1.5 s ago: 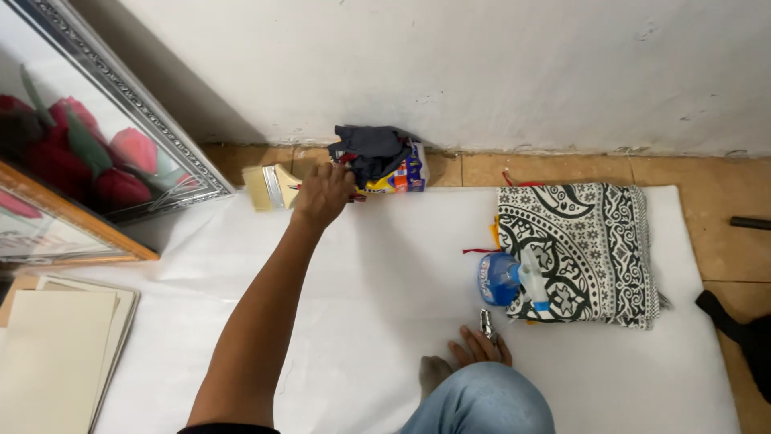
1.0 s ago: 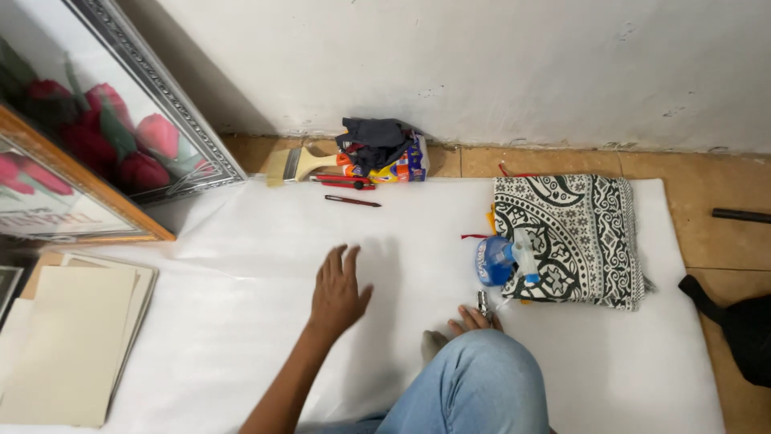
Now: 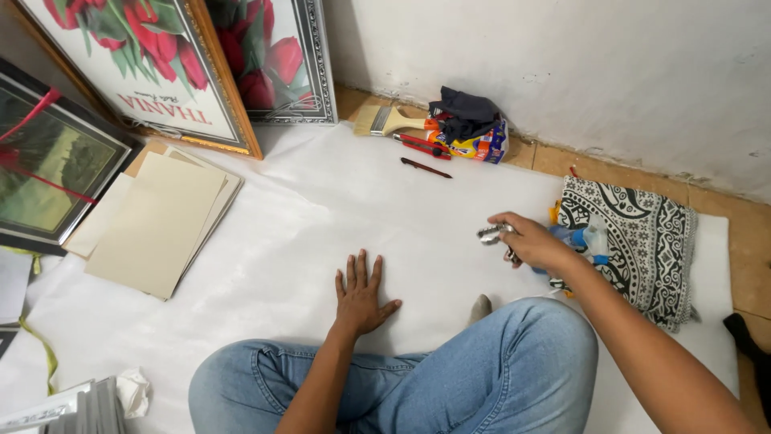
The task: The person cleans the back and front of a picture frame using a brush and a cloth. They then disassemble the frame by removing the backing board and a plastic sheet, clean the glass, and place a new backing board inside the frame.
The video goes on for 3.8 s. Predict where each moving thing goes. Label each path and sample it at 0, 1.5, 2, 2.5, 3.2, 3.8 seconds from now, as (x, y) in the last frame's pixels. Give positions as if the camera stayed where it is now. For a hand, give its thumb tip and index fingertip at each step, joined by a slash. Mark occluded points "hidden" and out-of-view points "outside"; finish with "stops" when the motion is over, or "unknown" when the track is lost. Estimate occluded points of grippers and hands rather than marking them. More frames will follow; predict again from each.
silver wristwatch: (495, 235) (487, 190) stops
silver-grey picture frame: hidden hidden hidden hidden (369, 208) (342, 217)
right hand: (503, 233)/(492, 221) (347, 318)/(342, 301) (341, 316)/(336, 305) (337, 263)/(329, 250) (460, 180)/(456, 158) (422, 192)/(427, 206)

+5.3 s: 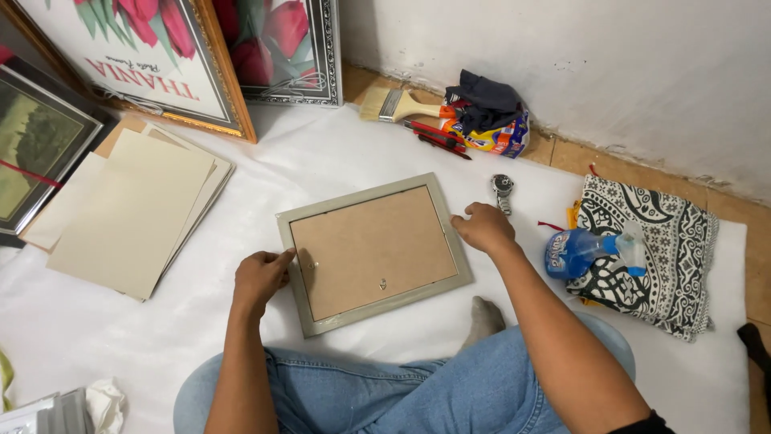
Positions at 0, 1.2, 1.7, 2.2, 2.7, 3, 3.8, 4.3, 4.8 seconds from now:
red utility knife: (436, 135) (454, 164) (508, 140) (460, 195) (437, 205) (444, 256) (296, 230) (306, 328) (368, 300)
dark red pen: (443, 146) (445, 168) (463, 174) stops
left hand: (292, 255)/(281, 264) (302, 259)/(284, 259) (306, 257)/(288, 253) (304, 262)/(289, 253) (301, 266)/(288, 255) (302, 265)/(289, 254) (299, 269)/(295, 269) (305, 267)/(296, 267) (311, 270)/(293, 268)
right hand: (454, 219)/(468, 213) (465, 179)/(479, 175) (517, 159)/(522, 142) (472, 202)/(462, 186) (449, 216)/(441, 201) (456, 266)/(450, 247) (313, 236)/(311, 219) (325, 330)/(322, 313) (412, 294)/(389, 293)

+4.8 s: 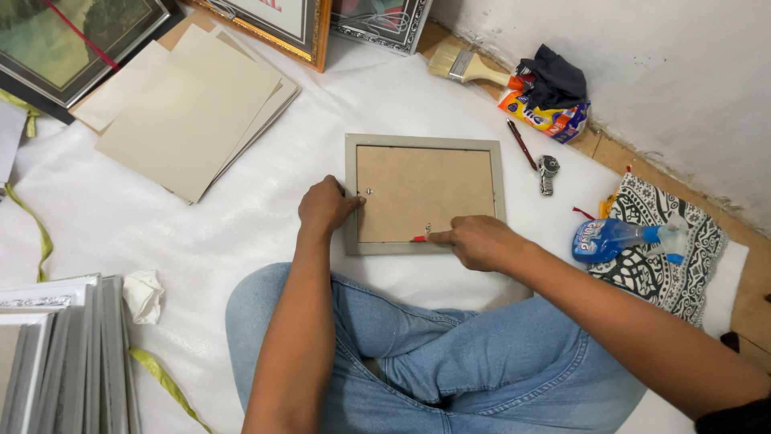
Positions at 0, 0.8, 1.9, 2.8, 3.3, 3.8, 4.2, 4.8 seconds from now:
brown backing board: (425, 194) (425, 194) (425, 194) (425, 194) (429, 195) (425, 193) (432, 191) (439, 167)
red utility knife: (423, 239) (421, 163) (534, 197) (562, 203) stops
left hand: (359, 202)/(340, 196) (363, 193)/(339, 195) (357, 192)/(340, 194) (363, 198)/(355, 200) (363, 195)/(357, 196) (365, 187)/(359, 191) (374, 176)/(358, 171) (347, 153)/(351, 149)
right hand: (459, 244)/(433, 241) (456, 177)/(429, 169) (548, 210)/(547, 195) (501, 211)/(497, 217) (499, 208)/(503, 212) (488, 214)/(498, 212) (498, 213)/(498, 212) (502, 179)/(501, 178)

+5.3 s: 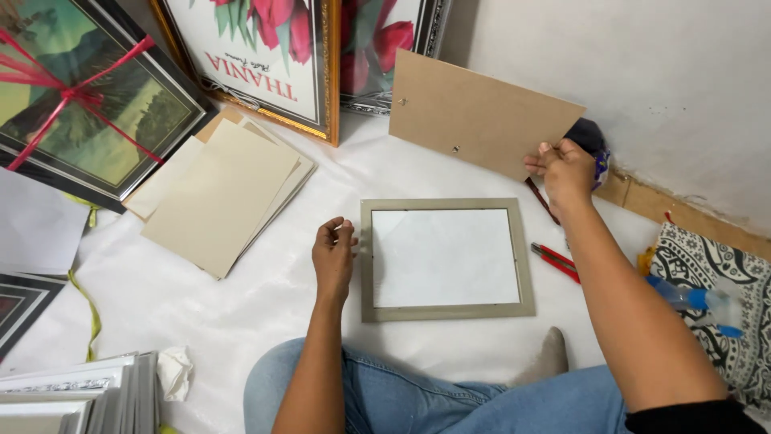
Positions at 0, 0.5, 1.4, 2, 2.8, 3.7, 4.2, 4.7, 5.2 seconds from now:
brown backing board: (479, 116) (420, 83) (422, 93) stops
white paper insert with tulip print: (445, 257) (445, 257) (445, 257) (444, 257) (442, 250) (678, 211) (663, 225) (646, 226) (646, 226)
left hand: (348, 221)/(343, 222) (348, 218)/(331, 218) (369, 236)/(365, 230) (408, 269)/(381, 222) (410, 272)/(390, 225) (399, 245)/(361, 211) (400, 244)/(360, 211) (390, 249)/(358, 215) (368, 257)/(348, 253)
right hand: (546, 146)/(543, 146) (489, 105)/(484, 108) (468, 297)/(477, 295) (484, 276)/(498, 236) (470, 254)/(488, 215) (652, 244)/(642, 257) (593, 223)/(629, 227) (538, 234)/(554, 218) (526, 253)/(535, 239)

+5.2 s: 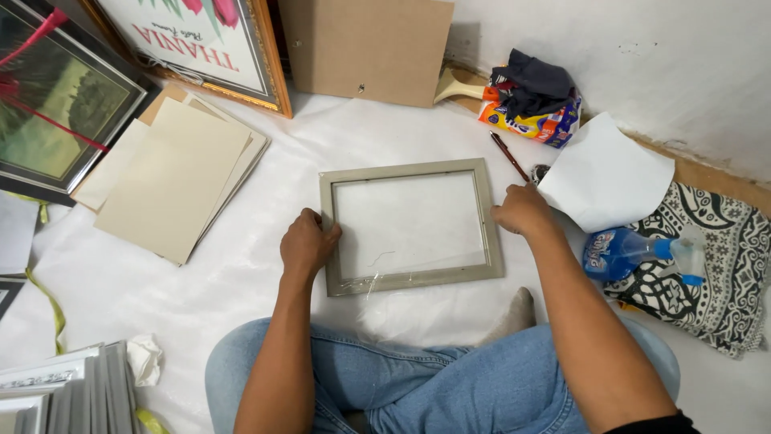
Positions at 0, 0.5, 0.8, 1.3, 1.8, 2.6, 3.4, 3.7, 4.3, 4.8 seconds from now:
wooden paintbrush with orange tip: (451, 86) (451, 86) (451, 86) (451, 86) (451, 86) (464, 79) (482, 200) (374, 229) (460, 192) (463, 176)
left hand: (338, 228)/(319, 226) (383, 250)/(347, 207) (356, 212)/(316, 194) (348, 207)/(312, 196) (339, 211)/(309, 203) (339, 202)/(322, 208) (342, 208)/(318, 205) (336, 211)/(315, 204) (454, 345)/(428, 335) (453, 336)/(442, 309)
right hand: (500, 210)/(510, 194) (499, 209)/(505, 203) (520, 200)/(528, 187) (543, 214)/(557, 205) (519, 193)/(533, 177) (486, 90)/(494, 72) (519, 185)/(515, 171) (402, 235)/(393, 216) (478, 180)/(473, 173) (477, 169)/(475, 163)

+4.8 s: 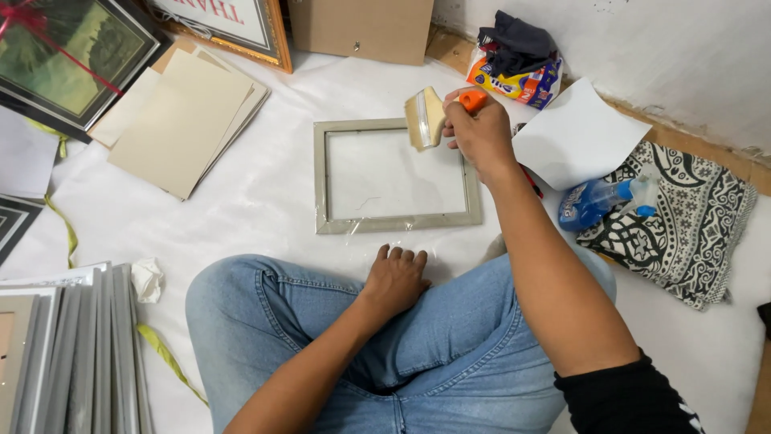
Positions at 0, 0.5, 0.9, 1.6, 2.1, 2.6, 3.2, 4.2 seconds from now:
wooden paintbrush with orange tip: (435, 116) (369, 159) (435, 164) (405, 147) (442, 125) (446, 135) (350, 140) (411, 139)
left hand: (427, 283)/(418, 259) (426, 285)/(422, 269) (343, 178)/(339, 164) (320, 169)/(303, 162) (324, 178)/(308, 170) (325, 183)/(310, 167) stops
right hand: (447, 108)/(448, 105) (387, 163)/(379, 151) (444, 152)/(448, 156) (425, 159)/(423, 147) (462, 132)/(460, 126) (464, 128)/(464, 128) (374, 138)/(367, 131) (438, 148)/(432, 139)

